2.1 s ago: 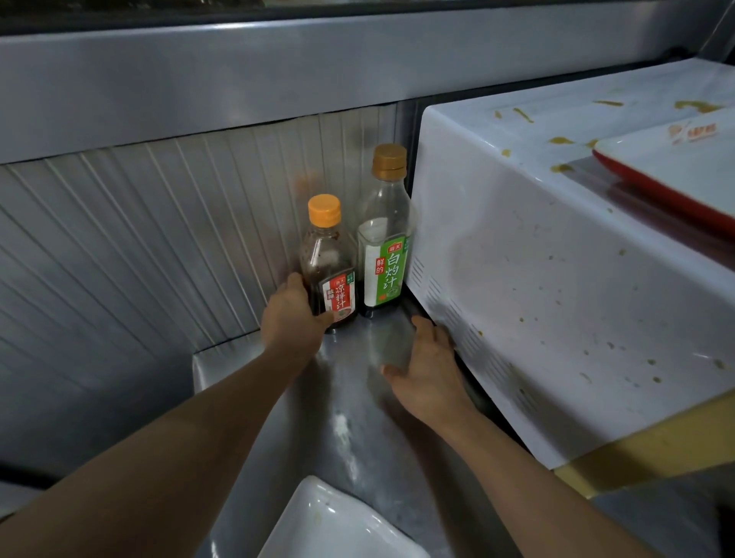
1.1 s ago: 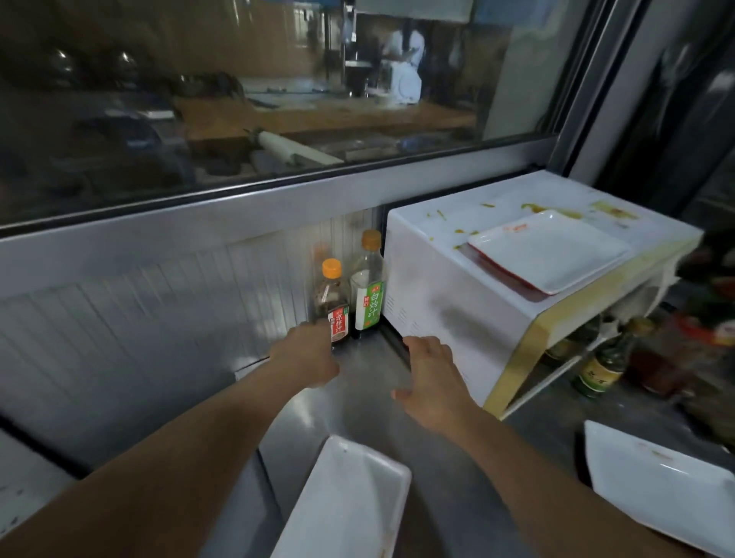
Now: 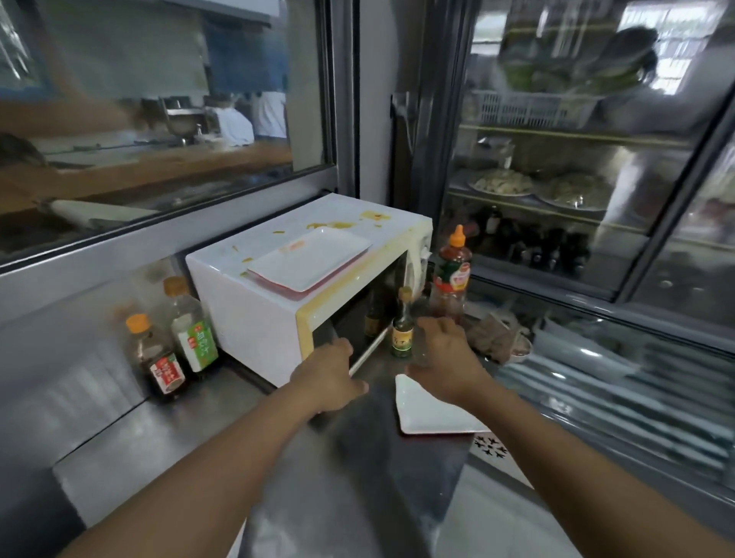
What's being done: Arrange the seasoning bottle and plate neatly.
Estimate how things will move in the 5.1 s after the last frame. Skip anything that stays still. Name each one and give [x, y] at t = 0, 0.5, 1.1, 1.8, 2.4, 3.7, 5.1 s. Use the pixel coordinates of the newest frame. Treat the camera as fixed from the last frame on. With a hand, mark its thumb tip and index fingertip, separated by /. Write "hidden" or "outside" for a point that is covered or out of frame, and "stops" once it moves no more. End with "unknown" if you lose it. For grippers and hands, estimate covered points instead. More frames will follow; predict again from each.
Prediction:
large ketchup squeeze bottle with orange nozzle: [450, 276] [450, 276] [450, 276] [450, 281] [454, 277] [207, 344] [185, 336]
small green bottle with gold cap and yellow label: [402, 326] [402, 326] [406, 321] [413, 318] [413, 318] [42, 445] [106, 375]
left hand: [369, 381]/[349, 345] [425, 333]/[398, 319] [411, 308]/[397, 307] [413, 308]/[401, 309] [409, 305]/[395, 308] [79, 397]/[46, 413] [122, 364]/[106, 371]
right hand: [407, 364]/[416, 321] [460, 322]/[467, 288] [460, 312]/[468, 290] [437, 292]/[460, 268] [439, 286]/[462, 264] [167, 356]/[229, 303] [166, 357]/[205, 318]

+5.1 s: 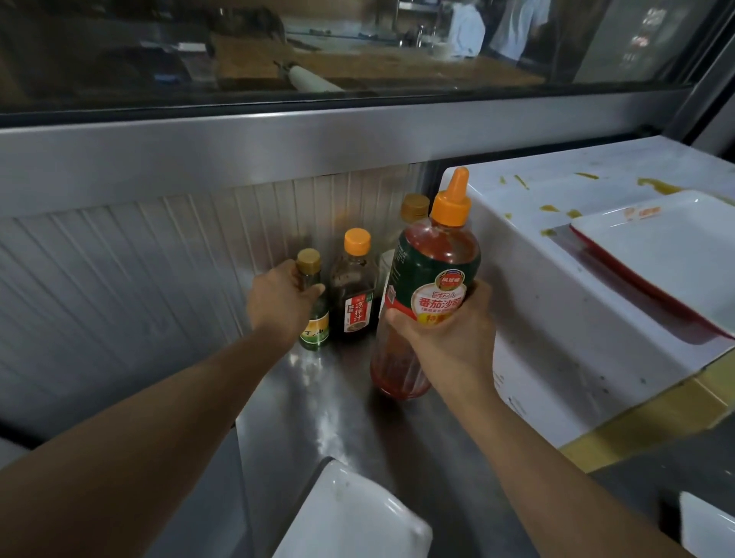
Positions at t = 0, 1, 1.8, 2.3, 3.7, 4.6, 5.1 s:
large ketchup squeeze bottle with orange nozzle: [425, 297] [426, 295] [272, 308] [267, 302] [256, 314] stops
left hand: [320, 283]/[302, 283] [328, 329]/[297, 311] [193, 384]/[184, 351] [196, 385]/[187, 349] [296, 512]/[311, 449] outside outside
right hand: [386, 312]/[447, 275] [385, 318]/[447, 283] [223, 327]/[290, 284] [230, 346]/[296, 288] outside/[410, 453] outside outside

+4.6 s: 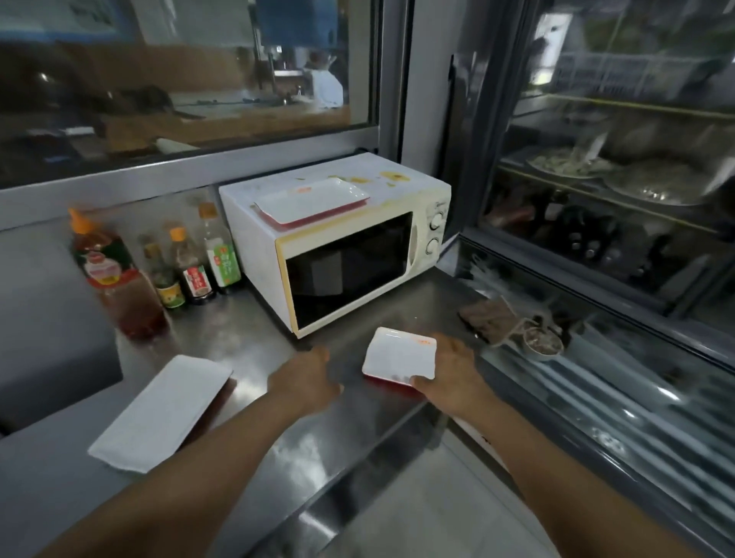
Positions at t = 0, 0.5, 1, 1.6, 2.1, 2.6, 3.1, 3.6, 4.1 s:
white rectangular plate with red underside: [401, 358] [401, 358] [415, 366] [421, 334] [407, 262] [334, 206] [311, 193] [308, 204] [306, 207]
left hand: [343, 379]/[327, 355] [377, 366]/[361, 349] [371, 356]/[362, 348] [373, 333]/[367, 329] [358, 280]/[354, 277] [284, 223]/[285, 225] [267, 208]/[271, 205] [268, 213]/[273, 216] [274, 217]/[266, 221]
right hand: [408, 374]/[428, 333] [449, 384]/[471, 356] [455, 377]/[470, 364] [472, 341]/[470, 332] [469, 244]/[461, 231] [393, 183]/[387, 175] [365, 174]/[358, 174] [358, 184]/[355, 177] [349, 187]/[349, 181]

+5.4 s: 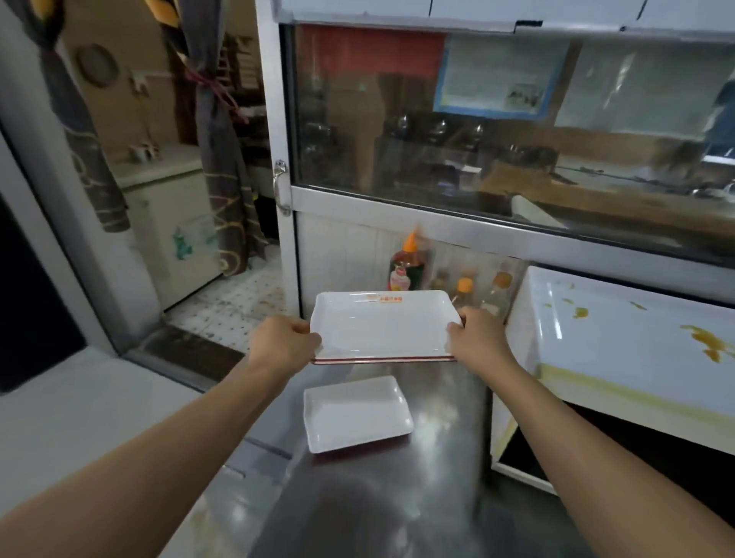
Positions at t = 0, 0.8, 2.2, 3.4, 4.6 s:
white rectangular plate with red underside: [384, 324] [360, 408] [391, 358] stops
white rectangular plate with red underside: [384, 334] [359, 411] [391, 361] stops
white rectangular plate with red underside: [357, 413] [357, 413] [392, 373] [391, 365] [391, 365]
left hand: [310, 342]/[322, 340] [309, 428]/[310, 416] [344, 359]/[349, 353] [346, 365]/[345, 351] outside/[552, 556]
right hand: [454, 321]/[454, 328] [412, 400]/[410, 397] [434, 367]/[437, 370] [413, 389]/[429, 371] outside

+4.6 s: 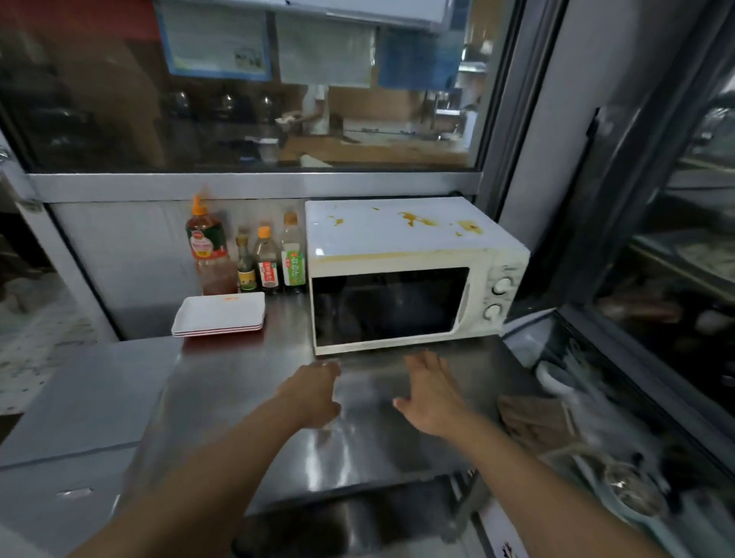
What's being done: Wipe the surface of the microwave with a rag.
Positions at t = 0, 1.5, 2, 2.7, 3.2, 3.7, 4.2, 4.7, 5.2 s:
brown rag: [537, 423] [531, 418] [549, 407] [557, 314] [491, 279] [498, 266] [519, 221] [503, 232] [462, 207]
left hand: [339, 402]/[337, 365] [491, 401]/[489, 379] [503, 407]/[492, 380] [501, 303]/[506, 301] [458, 230]/[453, 240] [459, 265]/[460, 231] [489, 230]/[487, 208] [441, 229]/[434, 218] [433, 225]/[419, 220]
right hand: [393, 391]/[405, 348] [540, 423]/[536, 396] [551, 403]/[553, 400] [542, 306]/[545, 287] [510, 271]/[506, 258] [508, 272]/[504, 237] [528, 225]/[513, 195] [480, 235]/[480, 220] [448, 207]/[448, 198]

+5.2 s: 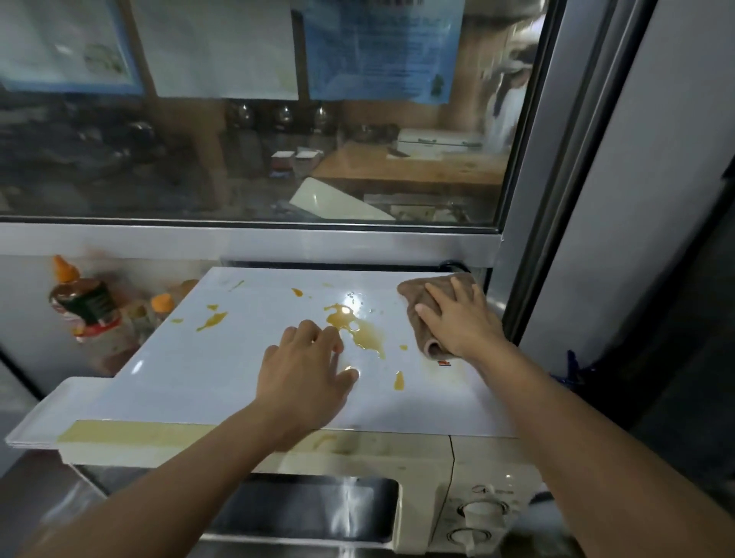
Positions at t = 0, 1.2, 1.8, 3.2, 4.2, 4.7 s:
brown rag: [439, 311] [352, 312] [345, 297] [238, 293] [144, 408] [329, 389]
left hand: [356, 357]/[342, 336] [299, 341]/[289, 314] [269, 352]/[263, 324] [151, 381]/[165, 343] [89, 389]/[102, 358] [146, 403]/[163, 374]
right hand: [419, 303]/[431, 280] [326, 306]/[314, 288] [319, 288]/[315, 269] [215, 282]/[211, 266] [85, 426]/[109, 378] [280, 368]/[301, 331]

